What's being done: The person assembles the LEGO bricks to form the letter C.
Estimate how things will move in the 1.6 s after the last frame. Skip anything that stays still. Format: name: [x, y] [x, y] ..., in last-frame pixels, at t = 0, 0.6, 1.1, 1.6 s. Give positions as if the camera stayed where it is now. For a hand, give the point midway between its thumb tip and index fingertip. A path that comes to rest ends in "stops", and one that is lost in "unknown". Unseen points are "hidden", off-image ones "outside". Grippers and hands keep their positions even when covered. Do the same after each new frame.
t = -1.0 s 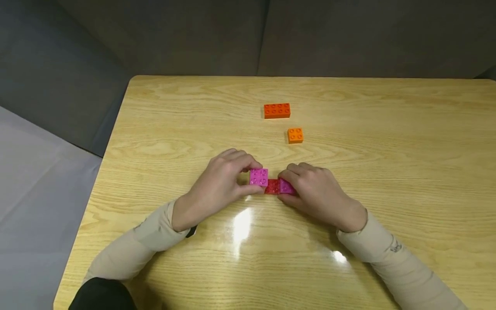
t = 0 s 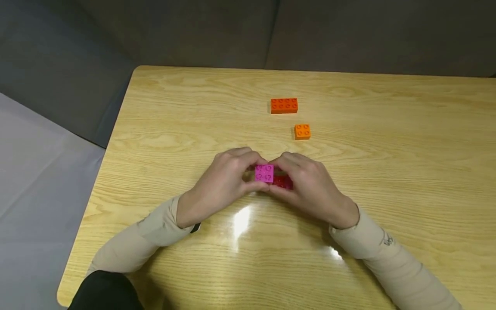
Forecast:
right hand: [273, 178] [276, 177] [276, 177] [290, 159]

